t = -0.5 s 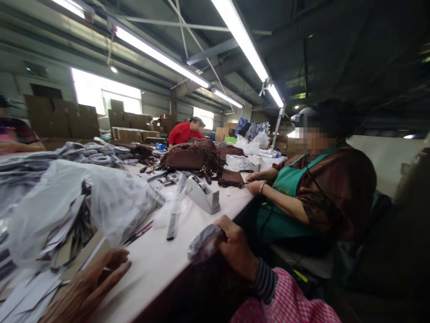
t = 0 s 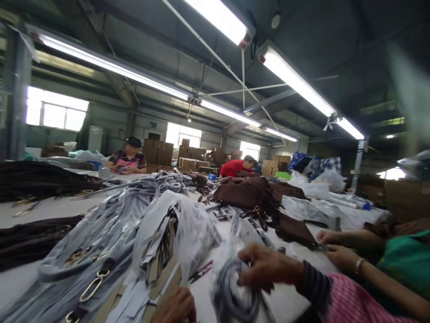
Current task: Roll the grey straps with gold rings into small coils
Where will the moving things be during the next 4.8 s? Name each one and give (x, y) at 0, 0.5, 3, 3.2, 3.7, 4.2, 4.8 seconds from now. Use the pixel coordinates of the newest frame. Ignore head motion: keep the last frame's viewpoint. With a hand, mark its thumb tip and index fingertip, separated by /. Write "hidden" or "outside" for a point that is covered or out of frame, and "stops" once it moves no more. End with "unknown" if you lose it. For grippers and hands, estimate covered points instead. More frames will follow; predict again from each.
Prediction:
coiled grey strap with gold ring: (235, 289) (178, 167) hidden hidden hidden hidden hidden
grey strap with gold ring: (235, 229) (235, 229) outside outside outside outside outside
right hand: (236, 279)/(245, 276) (202, 209)/(203, 211) outside outside outside outside outside

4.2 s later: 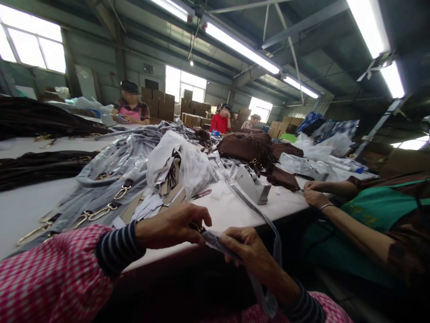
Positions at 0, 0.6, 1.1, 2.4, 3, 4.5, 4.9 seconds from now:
grey strap with gold ring: (218, 244) (216, 251) (215, 249) (225, 243) (240, 242) (233, 257) (228, 271)
left hand: (210, 244)/(210, 231) (204, 254)/(211, 242) (209, 248)/(202, 250) (221, 239)/(213, 246) (223, 214)/(220, 216) (228, 222)/(229, 231) (233, 230)/(232, 226)
right hand: (220, 236)/(217, 249) (220, 244)/(221, 259) (218, 246)/(216, 258) (218, 239)/(215, 245) (232, 220)/(229, 230) (240, 214)/(240, 222) (234, 224)/(227, 220)

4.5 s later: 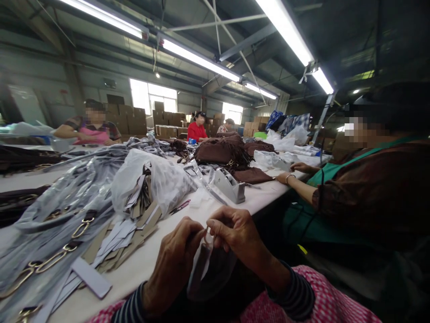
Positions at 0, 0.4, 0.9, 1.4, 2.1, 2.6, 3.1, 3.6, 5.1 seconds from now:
grey strap with gold ring: (201, 265) (197, 279) (200, 258) (208, 226) (198, 224) (202, 223) (201, 221) (195, 219) (206, 225)
left hand: (200, 231)/(201, 240) (203, 238)/(204, 234) (200, 214)/(198, 220) (207, 196)/(208, 202) (201, 195)/(202, 203) (201, 195)/(199, 207) (200, 191)/(199, 202) (200, 190)/(197, 196) (200, 198)/(197, 198)
right hand: (207, 220)/(210, 227) (202, 231)/(198, 229) (201, 235)/(207, 245) (209, 212)/(214, 223) (205, 205)/(203, 203) (202, 199)/(202, 203) (198, 197)/(199, 188) (196, 192)/(198, 186) (201, 213)/(200, 225)

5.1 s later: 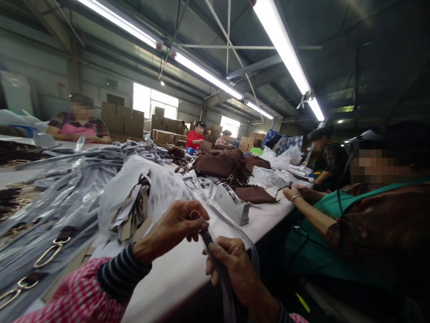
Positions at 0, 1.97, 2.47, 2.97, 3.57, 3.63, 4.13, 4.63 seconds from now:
grey strap with gold ring: (216, 258) (268, 274) (257, 267) (240, 256) (239, 237) (239, 235) (224, 252) (240, 248)
left hand: (212, 222)/(206, 222) (274, 250)/(259, 235) (262, 256)/(255, 245) (240, 235)/(231, 228) (223, 214)/(216, 216) (219, 211)/(212, 213) (233, 230)/(230, 254) (239, 248)/(228, 255)

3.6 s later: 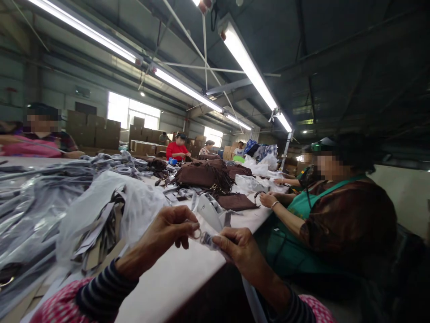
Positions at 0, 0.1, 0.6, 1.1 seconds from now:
grey strap with gold ring: (216, 244) (217, 243) (202, 262) (218, 255)
left hand: (201, 223)/(195, 226) (197, 221)/(191, 224) (209, 237)/(208, 262) (216, 255)/(207, 264)
right hand: (213, 236)/(221, 254) (217, 236)/(226, 253) (211, 259)/(219, 268) (236, 247)/(224, 246)

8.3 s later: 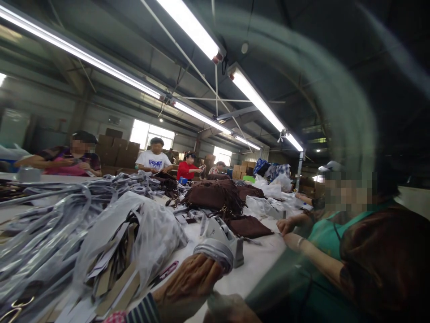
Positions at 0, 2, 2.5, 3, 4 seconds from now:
grey strap with gold ring: (215, 253) (196, 276) (195, 275) (193, 271) (195, 295)
left hand: (214, 281)/(227, 270) (197, 238)/(193, 275) (194, 242)/(198, 272) (187, 274)/(190, 258) (189, 309)/(190, 304)
right hand: (211, 295)/(212, 322) (204, 272)/(204, 261) (199, 278)/(205, 263) (204, 274)/(201, 274) (203, 308)/(198, 297)

